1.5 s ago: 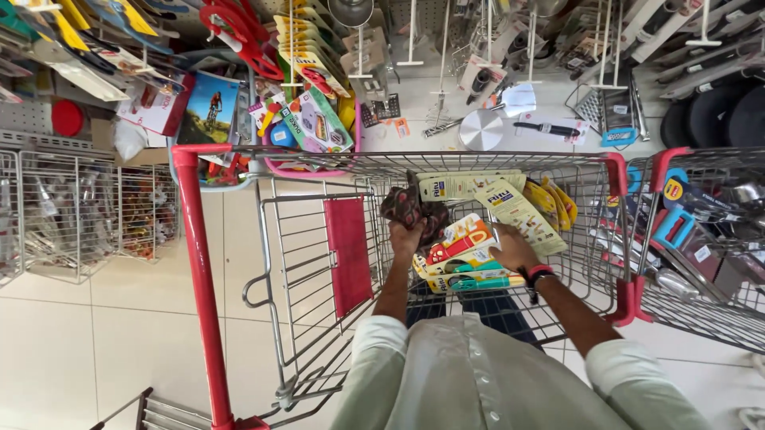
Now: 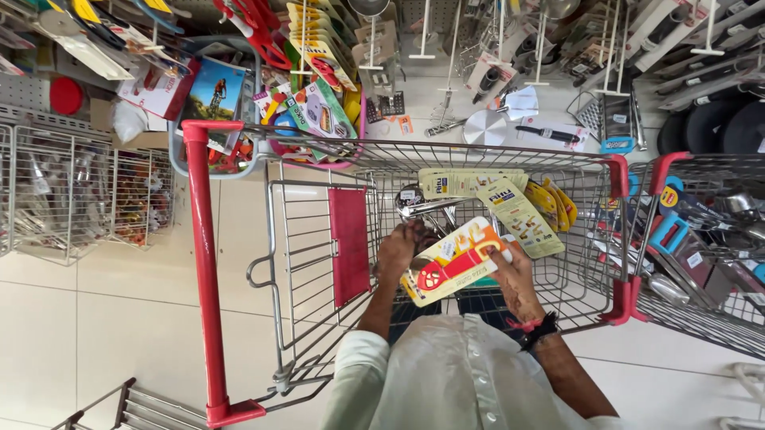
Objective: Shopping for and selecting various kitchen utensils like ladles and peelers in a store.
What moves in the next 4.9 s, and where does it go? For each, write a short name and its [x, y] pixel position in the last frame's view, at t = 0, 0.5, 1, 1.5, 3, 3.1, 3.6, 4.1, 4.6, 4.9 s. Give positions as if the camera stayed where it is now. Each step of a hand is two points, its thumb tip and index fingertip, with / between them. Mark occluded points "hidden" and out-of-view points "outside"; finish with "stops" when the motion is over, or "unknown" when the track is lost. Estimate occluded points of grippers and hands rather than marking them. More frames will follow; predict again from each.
dark brown patterned cloth: [415, 236] [461, 209] [437, 225] [453, 201] [399, 285] [399, 285] [399, 285] hidden hidden hidden
red pizza cutter on a yellow card: [457, 262] [449, 261] [461, 249] [451, 250] [452, 232] [449, 223] [420, 79] outside outside outside
left hand: [413, 225]/[408, 227] [449, 216]/[449, 199] [440, 225]/[429, 212] [430, 208]/[446, 210] [447, 215]/[441, 205] [442, 203]/[434, 194] [404, 41]/[377, 21] outside outside outside
right hand: [490, 249]/[483, 242] [482, 228]/[480, 217] [498, 217]/[493, 219] [494, 218]/[492, 210] [478, 219]/[480, 200] [469, 208]/[466, 196] [441, 34]/[437, 24] outside outside outside

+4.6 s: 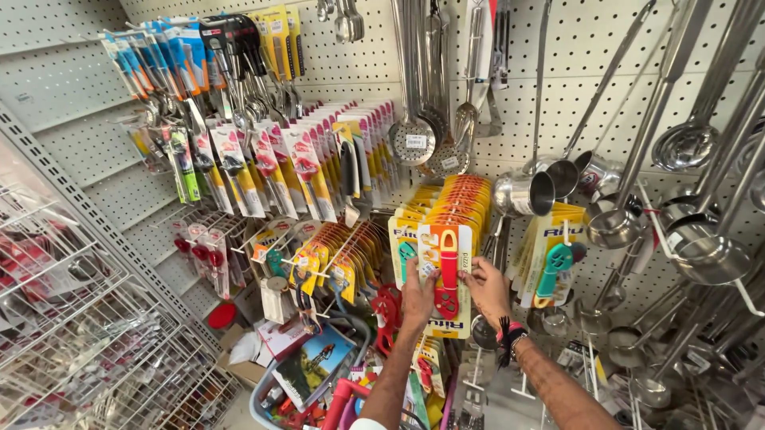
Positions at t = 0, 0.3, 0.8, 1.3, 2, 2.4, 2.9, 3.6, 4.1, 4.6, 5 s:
red pizza cutter on a yellow card: [446, 279] [446, 283] [449, 291] [451, 291] [464, 299] [482, 341] [462, 341] [492, 303] [493, 287] [494, 274] [489, 268]
left hand: [433, 272]/[424, 259] [434, 272]/[423, 261] [435, 274]/[425, 265] [431, 267]/[429, 266] [432, 312]/[422, 310] [432, 334]/[432, 331] [454, 305]/[447, 297] [481, 261]/[475, 258] [483, 234]/[476, 232] [487, 228]/[478, 229] [486, 232]/[463, 227]
right hand: [462, 274]/[466, 265] [460, 272]/[466, 264] [463, 284]/[467, 275] [468, 286]/[468, 277] [475, 300]/[480, 294] [496, 366]/[496, 353] [479, 322]/[490, 309] [496, 263]/[494, 262] [498, 235]/[495, 237] [499, 230]/[502, 233] [497, 237]/[512, 239]

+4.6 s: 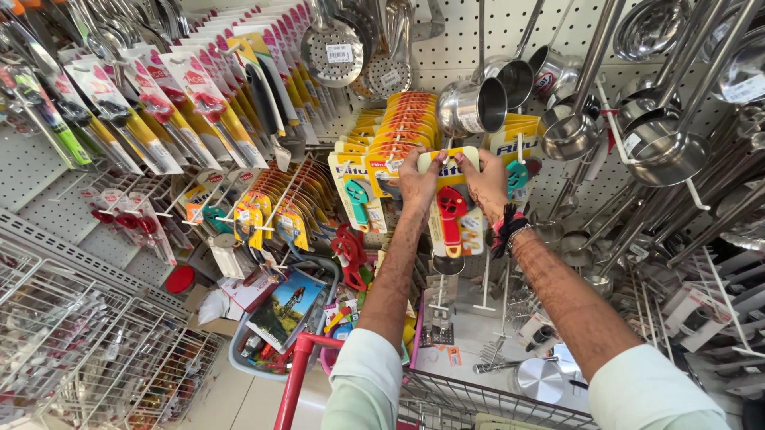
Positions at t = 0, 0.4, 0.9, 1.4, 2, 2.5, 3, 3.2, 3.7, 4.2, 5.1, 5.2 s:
red pizza cutter on a yellow card: [452, 204] [447, 198] [449, 274] stops
teal pizza cutter on a yellow card: hidden hidden hidden [504, 217] outside outside outside outside outside outside outside outside
left hand: [444, 154]/[435, 156] [443, 160]/[419, 156] [429, 238]/[403, 218] outside/[443, 404] outside outside outside outside outside outside outside outside
right hand: [457, 157]/[460, 159] [455, 164]/[471, 166] [469, 279]/[482, 264] outside/[508, 423] outside outside outside outside outside outside outside outside

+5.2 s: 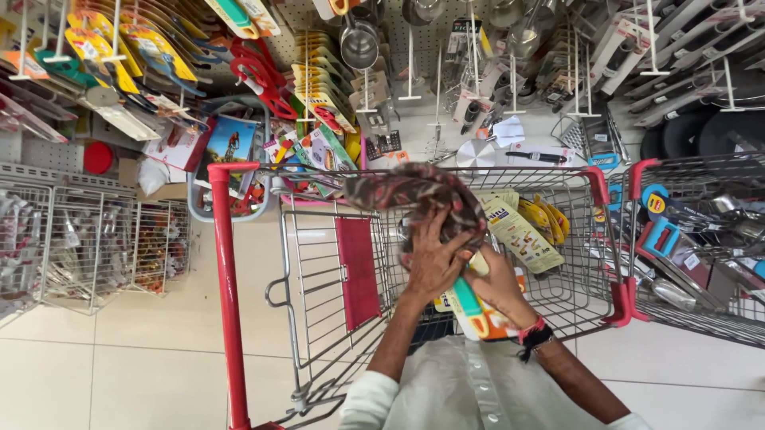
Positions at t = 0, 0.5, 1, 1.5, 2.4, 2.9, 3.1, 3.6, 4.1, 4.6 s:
dark brown patterned cloth: [428, 201] [441, 218] [405, 222] [369, 283] stops
teal pizza cutter on a yellow card: [471, 296] [470, 276] [487, 260] [469, 229] [445, 239] [392, 136] [371, 51] outside outside outside
left hand: [468, 252]/[469, 232] [421, 211]/[421, 198] [379, 214]/[391, 209] [448, 258]/[451, 240] [422, 208]/[425, 207] [354, 95]/[355, 92] [328, 3]/outside outside outside outside
right hand: [464, 271]/[465, 246] [460, 270]/[459, 250] [486, 264]/[486, 242] [476, 218]/[480, 207] [452, 206]/[451, 204] [395, 88]/[393, 76] outside outside outside outside

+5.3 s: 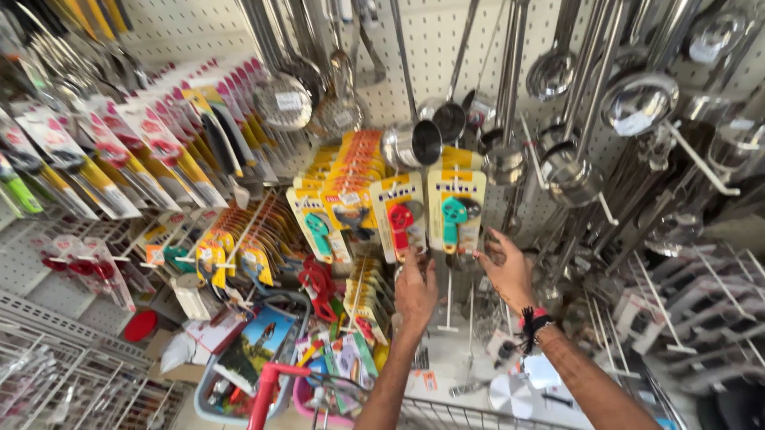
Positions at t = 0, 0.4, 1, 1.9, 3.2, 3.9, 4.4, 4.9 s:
left hand: [431, 264]/[420, 249] outside/[443, 424] outside outside outside outside outside outside
right hand: [477, 254]/[495, 229] [525, 377]/[525, 359] outside outside outside outside outside outside

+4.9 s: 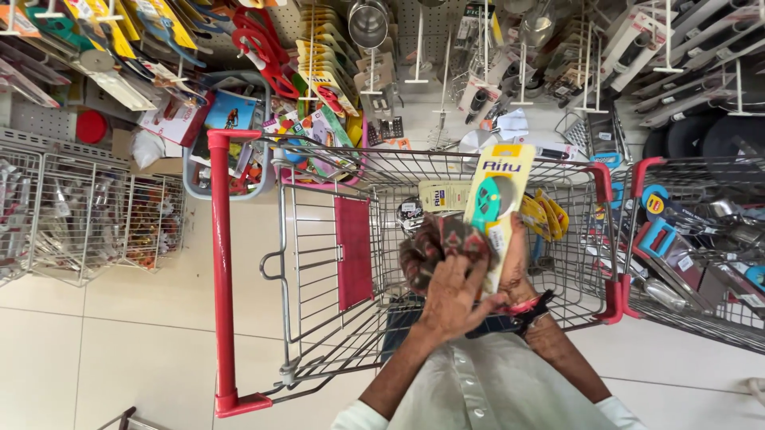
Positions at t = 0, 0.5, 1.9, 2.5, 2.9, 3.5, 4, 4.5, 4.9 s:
dark brown patterned cloth: [442, 248] [433, 266] hidden [423, 229] [445, 240] [425, 292] [326, 293] [326, 293] hidden
teal pizza cutter on a yellow card: [493, 217] [485, 221] [469, 248] [479, 233] [472, 227] [494, 210] [457, 213] [436, 43] outside
left hand: [490, 292]/[479, 257] [454, 240]/[450, 217] [446, 194]/[442, 180] [420, 190]/[415, 173] [462, 227]/[460, 221] [436, 267]/[435, 255] [442, 177]/[432, 170] outside outside
right hand: [515, 212]/[484, 213] [518, 217]/[478, 205] [467, 257]/[468, 254] [478, 248]/[478, 235] [480, 224]/[472, 215] [504, 202]/[499, 198] [460, 179]/[458, 172] outside outside

